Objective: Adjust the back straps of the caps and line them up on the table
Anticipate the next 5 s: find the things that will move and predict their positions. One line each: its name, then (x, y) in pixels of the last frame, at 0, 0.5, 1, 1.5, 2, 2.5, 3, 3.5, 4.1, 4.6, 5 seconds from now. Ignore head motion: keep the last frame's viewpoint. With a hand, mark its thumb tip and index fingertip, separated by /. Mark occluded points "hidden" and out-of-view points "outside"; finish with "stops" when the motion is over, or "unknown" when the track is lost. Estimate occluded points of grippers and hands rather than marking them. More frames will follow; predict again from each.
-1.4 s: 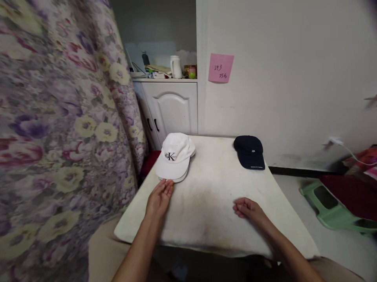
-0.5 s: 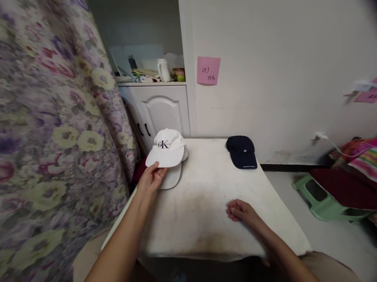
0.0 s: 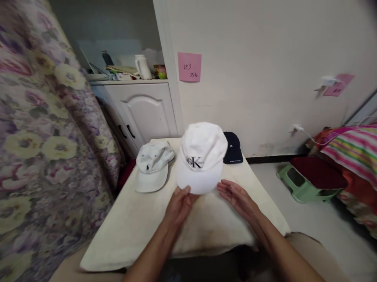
white CK logo cap: (201, 157) (214, 181) (212, 187) (202, 198) (205, 204) (215, 238) (214, 244) (213, 246) (208, 245) (208, 241) (216, 236)
left hand: (190, 185)/(187, 172) (206, 212)/(201, 191) (196, 211)/(195, 198) (177, 195)/(180, 189) (172, 194)/(177, 190) (179, 208)/(179, 212) (176, 213)/(176, 217) (174, 222)/(175, 226) (187, 220)/(184, 227) (183, 211)/(181, 219) (195, 225)/(196, 222)
right hand: (230, 186)/(223, 183) (227, 200)/(219, 189) (227, 207)/(219, 197) (223, 221)/(216, 213) (225, 215)/(218, 210) unknown

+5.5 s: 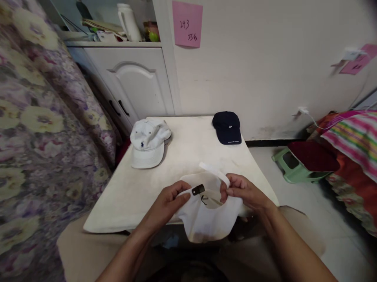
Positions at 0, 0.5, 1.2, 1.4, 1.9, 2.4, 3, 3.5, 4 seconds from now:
left hand: (193, 193)/(192, 196) (194, 190)/(195, 189) (204, 191)/(202, 192) (205, 191)/(202, 194) (204, 191)/(207, 199) (200, 192)/(199, 195) (202, 191)/(199, 194) (203, 195)/(201, 200) (201, 193)/(199, 198)
right hand: (226, 192)/(224, 191) (213, 181)/(211, 179) (204, 197)/(204, 189) (203, 195)/(205, 188) (204, 196)/(206, 191) (211, 174)/(211, 181) (202, 193)/(207, 191) (203, 192)/(206, 192) (202, 188)/(204, 191)

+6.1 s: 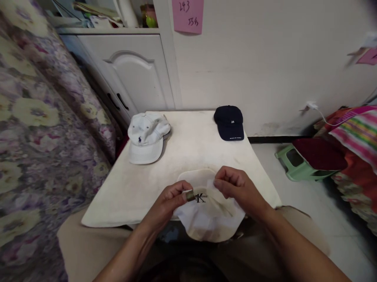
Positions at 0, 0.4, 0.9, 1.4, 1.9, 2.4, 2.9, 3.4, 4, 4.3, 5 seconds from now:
left hand: (191, 194)/(190, 196) (192, 196)/(192, 198) (194, 197)/(193, 198) (195, 196)/(193, 198) (195, 196)/(192, 197) (196, 196)/(194, 199) (198, 196)/(195, 199) (199, 196)/(196, 200) (199, 197)/(196, 197) (199, 198)/(195, 197) (200, 200)/(195, 197)
right hand: (214, 182)/(220, 188) (203, 192)/(210, 197) (202, 194)/(210, 198) (202, 195)/(207, 198) (202, 195)/(206, 199) stops

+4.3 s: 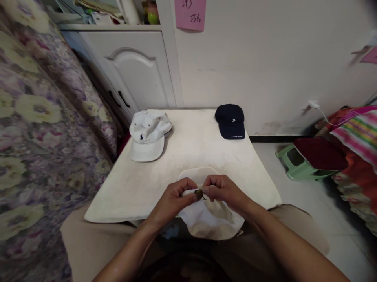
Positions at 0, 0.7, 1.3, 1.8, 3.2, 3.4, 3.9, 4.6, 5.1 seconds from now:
left hand: (201, 194)/(197, 194) (201, 197)/(197, 194) (201, 196)/(196, 195) (187, 183)/(194, 200) (199, 201)/(197, 206) (201, 201)/(196, 206) (203, 204)/(196, 209) stops
right hand: (203, 191)/(207, 195) (203, 192)/(205, 194) (205, 194)/(208, 198) (206, 194)/(210, 198) (207, 199)/(212, 203) (208, 200)/(213, 204) (209, 204)/(214, 207) stops

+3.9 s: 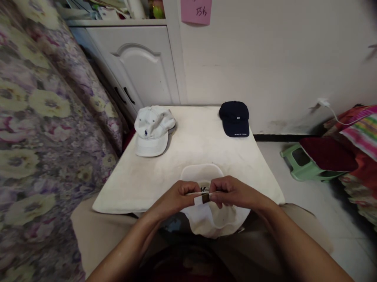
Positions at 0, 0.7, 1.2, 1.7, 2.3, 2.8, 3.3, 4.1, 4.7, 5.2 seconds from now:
left hand: (205, 198)/(198, 203) (205, 198)/(197, 203) (206, 199)/(197, 202) (208, 197)/(199, 204) (206, 197)/(203, 207) (204, 188)/(203, 206) (204, 196)/(199, 201) (204, 199)/(199, 205) (194, 194)/(189, 200) (197, 192)/(190, 198)
right hand: (211, 199)/(216, 202) (211, 197)/(218, 202) (212, 198)/(218, 203) (206, 201)/(208, 201) (206, 202)/(209, 202) (206, 200)/(210, 201) (210, 195)/(216, 202) (212, 197)/(217, 200) (229, 190)/(223, 184) (234, 191)/(230, 192)

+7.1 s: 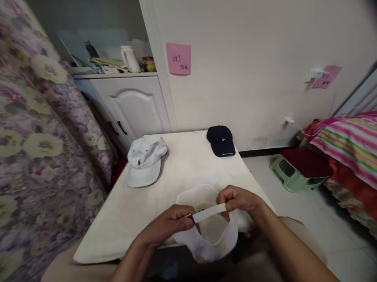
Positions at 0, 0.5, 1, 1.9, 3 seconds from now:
white CK logo cap: (208, 224) (209, 225) (212, 230) (216, 237) (213, 231)
left hand: (195, 223)/(198, 230) (191, 215)/(192, 223) (185, 202)/(192, 205) (187, 200)/(195, 192) (183, 194)/(190, 190)
right hand: (226, 209)/(224, 213) (231, 204)/(226, 207) (240, 196)/(229, 198) (245, 206)/(228, 205) (239, 197)/(229, 189)

